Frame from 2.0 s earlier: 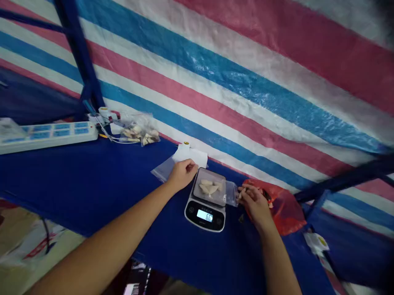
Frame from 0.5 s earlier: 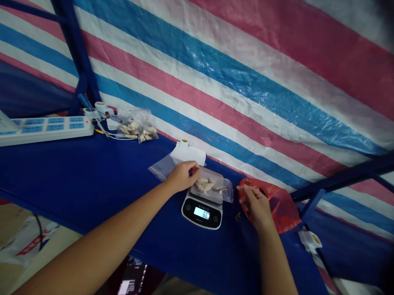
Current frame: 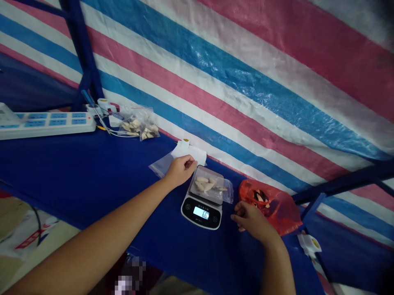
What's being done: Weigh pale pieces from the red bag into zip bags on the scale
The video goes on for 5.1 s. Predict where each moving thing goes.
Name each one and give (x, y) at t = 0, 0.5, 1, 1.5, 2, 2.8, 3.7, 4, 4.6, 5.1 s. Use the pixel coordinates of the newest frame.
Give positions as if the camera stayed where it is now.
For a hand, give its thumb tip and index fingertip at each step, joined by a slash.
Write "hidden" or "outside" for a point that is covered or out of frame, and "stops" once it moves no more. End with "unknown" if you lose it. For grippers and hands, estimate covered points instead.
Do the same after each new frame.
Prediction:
red plastic bag: (273, 206) (273, 206) (273, 206) (273, 206) (273, 206) (273, 206) (265, 206) stops
left hand: (196, 163)/(192, 168) (196, 163)/(192, 168) (196, 163)/(192, 169) (196, 163)/(192, 169) (196, 164)/(192, 169) (196, 164)/(192, 169) (196, 161)/(182, 168) (195, 163)/(182, 170) (195, 165)/(183, 170) (197, 166)/(186, 172)
right hand: (231, 216)/(235, 214) (238, 214)/(234, 212) (235, 204)/(235, 201) (252, 194)/(251, 193) (253, 192)/(252, 191) (259, 192)/(259, 190) (268, 206)/(265, 206) (251, 203)/(251, 200) (260, 194)/(265, 197) (252, 197)/(257, 198)

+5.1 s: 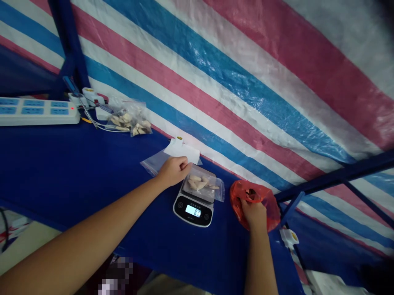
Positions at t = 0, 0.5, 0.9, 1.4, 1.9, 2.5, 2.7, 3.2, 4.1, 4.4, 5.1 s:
clear zip bag of pale pieces: (204, 184) (204, 184) (202, 184) (203, 184) (205, 185) (215, 191) (218, 194) (207, 180) stops
handful of pale pieces: hidden hidden hidden hidden (240, 217) (238, 215) (241, 216) (237, 215) (231, 214) (251, 247) hidden
left hand: (190, 164)/(179, 170) (190, 167)/(179, 171) (190, 166)/(179, 170) (190, 167)/(179, 171) (203, 184)/(204, 179) (204, 188)/(216, 185) (219, 187)/(226, 186) (200, 170)/(201, 162) (192, 167)/(191, 168) stops
right hand: (241, 195)/(245, 196) (245, 188)/(256, 191) (239, 202)/(243, 194) (249, 197)/(249, 196) (235, 204)/(241, 215) (228, 194)/(224, 195) (231, 194)/(232, 203) unknown

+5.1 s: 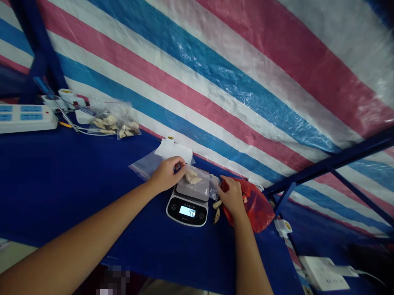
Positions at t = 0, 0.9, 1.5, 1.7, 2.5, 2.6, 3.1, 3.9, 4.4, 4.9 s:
clear zip bag of pale pieces: (199, 180) (200, 181) (199, 181) (199, 182) (200, 180) (200, 180) (197, 174) (192, 163) (196, 165) (197, 180)
handful of pale pieces: hidden (223, 192) (219, 194) (213, 192) hidden hidden hidden hidden hidden hidden
left hand: (185, 168)/(185, 169) (186, 172)/(186, 172) (188, 173)/(187, 172) (189, 173)/(187, 172) (189, 173)/(187, 172) (189, 173)/(187, 171) (185, 166)/(183, 166) (185, 172)/(187, 158) (188, 176)/(191, 164) (174, 156)/(174, 154)
right hand: (218, 186)/(219, 179) (226, 198)/(227, 196) (221, 200)/(222, 196) (215, 197)/(216, 193) (213, 186)/(214, 184) (213, 186)/(213, 183) (204, 175)/(209, 178) (209, 156)/(209, 157) (215, 151)/(218, 156) (227, 183)/(227, 186)

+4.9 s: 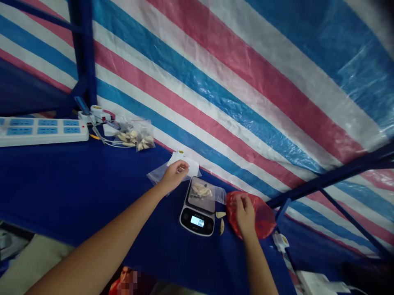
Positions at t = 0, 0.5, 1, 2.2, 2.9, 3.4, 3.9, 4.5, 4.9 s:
clear zip bag of pale pieces: (206, 192) (206, 192) (206, 192) (206, 192) (185, 156) (139, 145) (129, 141) stops
clear zip bag: hidden hidden hidden hidden hidden hidden (163, 177) (168, 178) (200, 162)
dark-edged pale piece: (222, 226) (232, 211) (242, 195) (236, 198) (234, 199) (233, 199) (231, 199) hidden hidden
left hand: (189, 170)/(188, 169) (187, 173)/(187, 172) (191, 174)/(189, 172) (198, 177)/(198, 168) (183, 139)/(182, 138) (149, 146)/(144, 146) (133, 154)/(129, 153) (176, 167)/(172, 169) (192, 160)/(191, 162)
right hand: (233, 197)/(232, 200) (221, 213)/(220, 214) (247, 183)/(244, 190) (235, 189)/(234, 190) (233, 190)/(232, 190) (230, 189)/(229, 191) (230, 189)/(228, 190) (230, 188)/(226, 190) (231, 191)/(232, 195)

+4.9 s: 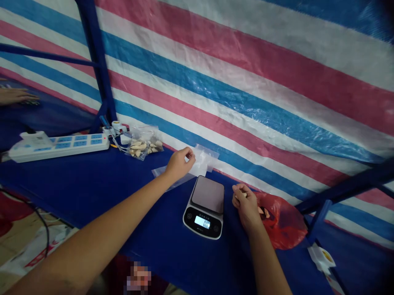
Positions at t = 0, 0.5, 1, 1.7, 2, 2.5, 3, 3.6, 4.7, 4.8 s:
clear zip bag: (202, 159) (199, 164) (194, 161) (207, 180) (215, 191) (212, 191) (202, 191) stops
left hand: (191, 157)/(191, 159) (188, 165)/(188, 168) (189, 164)/(188, 166) (202, 179)/(206, 181) (210, 187)/(215, 187) (214, 197)/(221, 183) (211, 208)/(223, 183) (221, 214)/(228, 183) (215, 206)/(223, 178) (215, 204)/(223, 178)

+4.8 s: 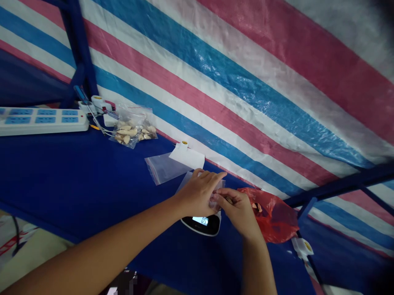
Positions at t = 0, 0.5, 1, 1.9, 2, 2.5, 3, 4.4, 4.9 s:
clear zip bag: (200, 189) (194, 184) (195, 183) (195, 182) (195, 182) (203, 187) (203, 187) (198, 164) (201, 168)
red plastic bag: (270, 216) (270, 216) (270, 216) (270, 216) (270, 216) (270, 216) (270, 216) (263, 215) (260, 212)
left hand: (217, 203)/(228, 175) (215, 202)/(227, 183) (214, 196)/(224, 179) (209, 192)/(222, 175) (211, 192)/(222, 176) (216, 195)/(225, 181) (211, 195)/(227, 179) (199, 167)/(206, 150) (201, 171)/(209, 154)
right hand: (214, 195)/(211, 196) (211, 196)/(206, 194) (208, 198)/(206, 196) (207, 200)/(203, 196) (212, 195)/(208, 194) (229, 193)/(230, 181) (227, 189)/(229, 180) (272, 216)/(264, 210) (255, 207)/(253, 205)

